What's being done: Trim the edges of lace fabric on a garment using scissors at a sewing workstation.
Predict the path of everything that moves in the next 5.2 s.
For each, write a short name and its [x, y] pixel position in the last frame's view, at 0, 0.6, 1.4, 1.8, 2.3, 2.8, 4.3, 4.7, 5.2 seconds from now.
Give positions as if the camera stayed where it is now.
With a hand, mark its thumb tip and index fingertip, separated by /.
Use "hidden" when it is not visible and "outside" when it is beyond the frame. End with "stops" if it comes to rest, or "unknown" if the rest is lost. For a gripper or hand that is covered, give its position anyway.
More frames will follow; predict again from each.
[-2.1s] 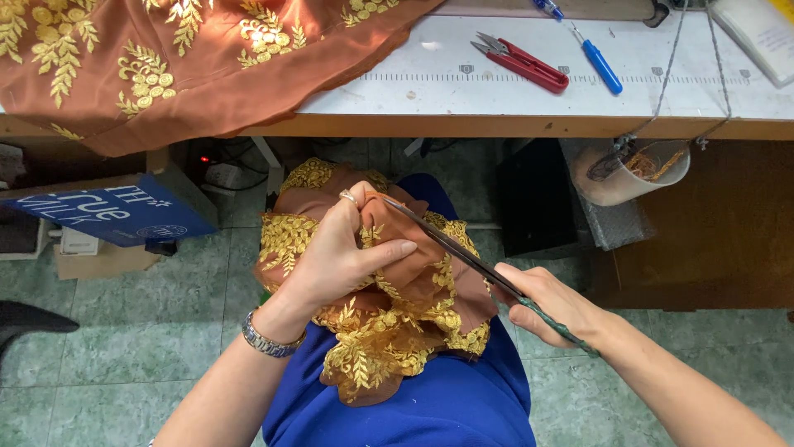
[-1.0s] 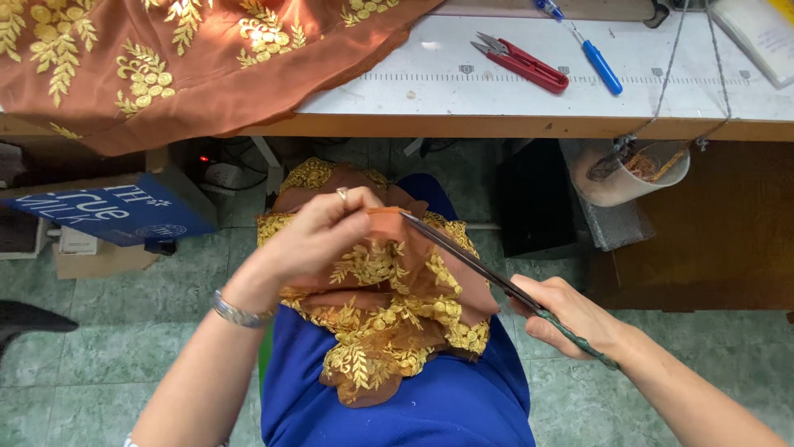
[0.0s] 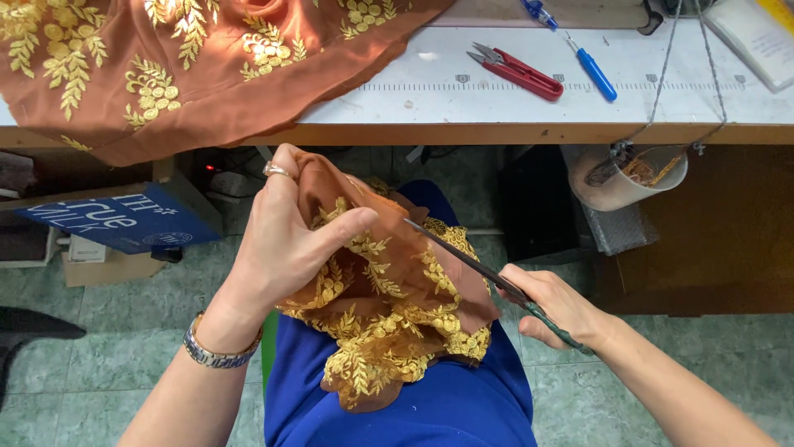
large scissors with green handles: [500, 282] [492, 276] [482, 269] [486, 273] [490, 276] [485, 276] [497, 281] stops
left hand: [374, 207]/[327, 208] [380, 209]/[331, 200] [390, 215]/[349, 210] [391, 221]/[351, 208] [395, 223]/[359, 211] [399, 232]/[357, 224] [369, 231]/[367, 244] [330, 214]/[337, 234] [366, 203]/[323, 190]
right hand: [524, 328]/[507, 303] [516, 320]/[489, 293] [505, 318]/[486, 296] [507, 317]/[495, 299] [503, 314]/[502, 304] [507, 323]/[496, 302] [513, 322]/[509, 313] [520, 327]/[515, 313] [517, 326]/[491, 301]

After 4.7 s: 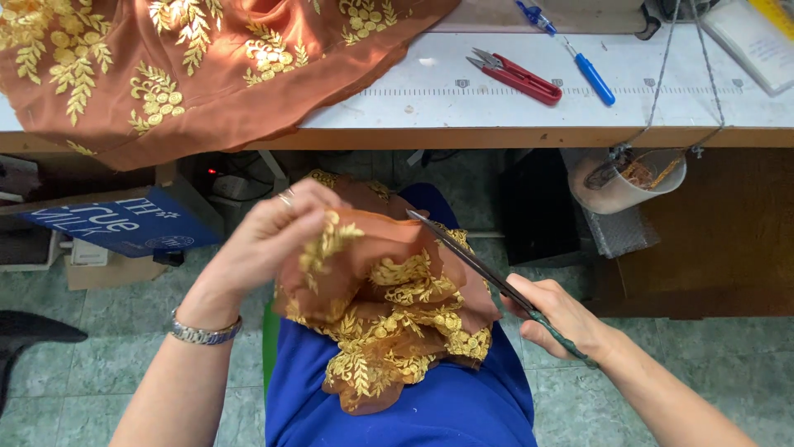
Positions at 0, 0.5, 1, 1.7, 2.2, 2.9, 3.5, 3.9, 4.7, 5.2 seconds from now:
large scissors with green handles: [502, 286] [497, 285] [479, 280] [479, 278] [482, 280] [478, 280] [504, 279] [496, 280] [492, 278] [481, 268]
brown garment piece with gold lace embroidery: [382, 293] [384, 287] [384, 287] [382, 289] [381, 290] [386, 292] [383, 289] [377, 280] [385, 272] [390, 276]
left hand: [331, 216]/[338, 237] [366, 206]/[323, 193] [375, 207]/[327, 203] [373, 210]/[334, 206] [375, 212]/[341, 208] [392, 225]/[362, 218] [338, 235]/[323, 247] [353, 213]/[329, 174] [340, 168]/[328, 160] [363, 177]/[356, 174]
right hand: [519, 329]/[514, 315] [516, 327]/[491, 303] [503, 322]/[451, 266] [502, 322]/[480, 298] [504, 323]/[495, 306] [503, 326]/[480, 302] [519, 323]/[513, 313] [513, 326]/[504, 310] [513, 320]/[468, 276] [507, 316]/[451, 259]

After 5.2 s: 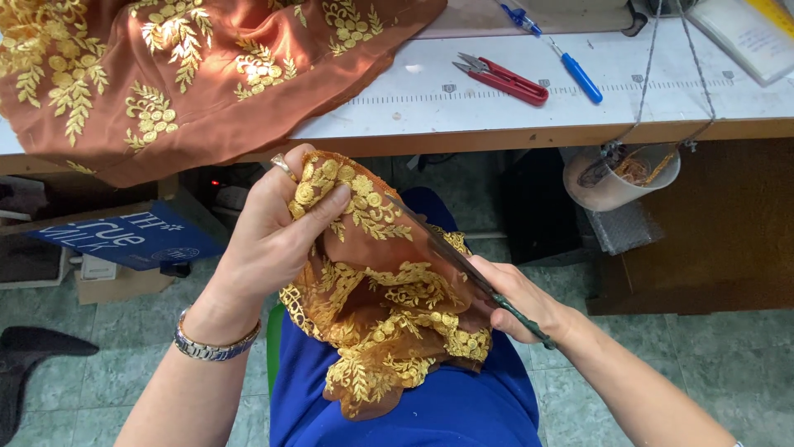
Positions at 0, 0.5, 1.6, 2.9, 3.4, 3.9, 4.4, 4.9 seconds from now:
large scissors with green handles: [473, 272] [470, 269] [477, 277] [480, 275] [487, 276] [491, 280] [482, 281] [477, 281]
brown garment piece with gold lace embroidery: [378, 283] [378, 283] [376, 286] [382, 299] [381, 300] [383, 301] [381, 289] [385, 287]
left hand: [347, 187]/[341, 184] [343, 189]/[334, 188] [344, 194]/[341, 197] [367, 241]/[360, 248] [327, 220]/[340, 203] [329, 257]/[329, 247] [367, 228]/[333, 197] [377, 211]/[354, 193]
right hand: [497, 319]/[444, 263] [496, 318]/[449, 274] [494, 318]/[480, 305] [500, 322]/[489, 311] [502, 319]/[497, 311] [502, 320]/[502, 312] [504, 325]/[481, 303] [496, 327]/[451, 271]

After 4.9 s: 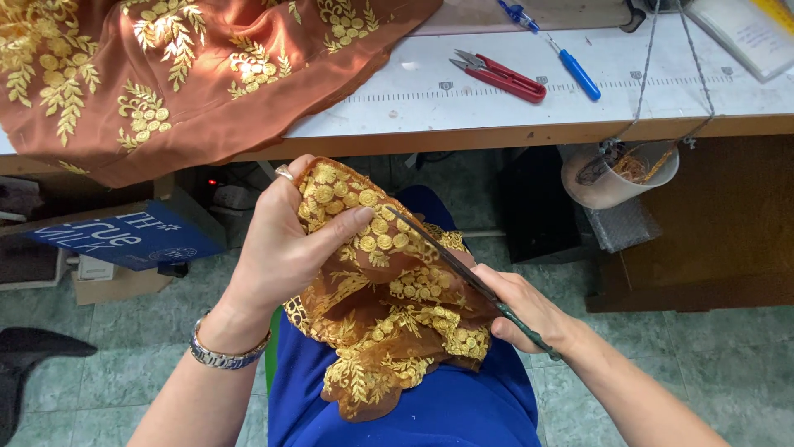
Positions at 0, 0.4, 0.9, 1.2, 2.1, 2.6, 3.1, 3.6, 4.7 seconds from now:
large scissors with green handles: [475, 281] [470, 276] [474, 278] [475, 278] [479, 284] [469, 275] [471, 276] [474, 277] [492, 287]
left hand: [374, 211]/[350, 193] [367, 210]/[346, 195] [367, 213]/[344, 198] [369, 214]/[346, 200] [366, 216]/[344, 203] [391, 233]/[371, 219] [398, 237]/[375, 227] [400, 239]/[375, 230] [354, 240]/[359, 227]
right hand: [495, 327]/[449, 271] [492, 324]/[447, 273] [501, 327]/[470, 300] [499, 325]/[462, 294] [503, 328]/[471, 304] [492, 323]/[457, 282] [488, 319]/[476, 301] [487, 319]/[486, 303] [498, 317]/[502, 316]

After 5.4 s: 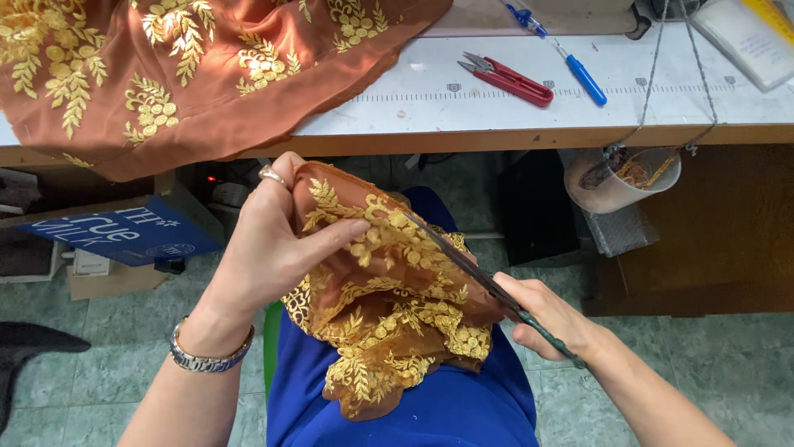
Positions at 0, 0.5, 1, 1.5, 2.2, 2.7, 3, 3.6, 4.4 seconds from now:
large scissors with green handles: [494, 288] [482, 275] [479, 274] [481, 277] [483, 280] [477, 280] [479, 283] [490, 279] [487, 277]
left hand: [365, 222]/[325, 197] [381, 219]/[347, 205] [379, 223]/[349, 207] [381, 226]/[349, 211] [383, 227]/[352, 215] [400, 262]/[344, 246] [366, 239]/[366, 231] [324, 206]/[338, 216] [320, 169]/[312, 208]
right hand: [518, 333]/[496, 309] [509, 321]/[472, 293] [501, 319]/[480, 296] [498, 319]/[483, 299] [503, 326]/[492, 306] [500, 327]/[490, 307] [494, 322]/[492, 313] [502, 319]/[497, 312] [506, 323]/[491, 298]

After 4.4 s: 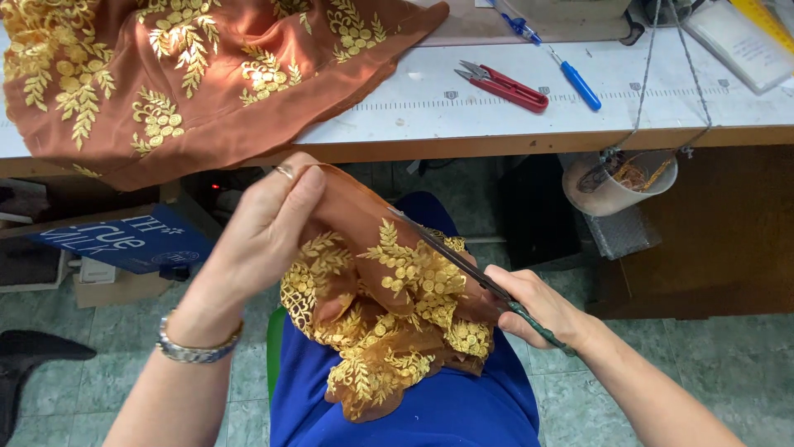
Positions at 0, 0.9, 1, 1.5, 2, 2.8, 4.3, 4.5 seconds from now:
large scissors with green handles: [484, 279] [468, 270] stops
left hand: [318, 175]/[311, 212] [362, 206]/[354, 193] [362, 204]/[347, 201] [357, 204]/[350, 195] [358, 206]/[347, 196] [374, 215]/[360, 209] [398, 237]/[376, 227] [401, 239]/[380, 228]
right hand: [503, 324]/[489, 300] [490, 313]/[450, 277] [489, 315]/[448, 273] [491, 318]/[448, 275] [489, 317]/[452, 276] [496, 320]/[459, 288] [493, 318]/[474, 297] [491, 317]/[476, 299]

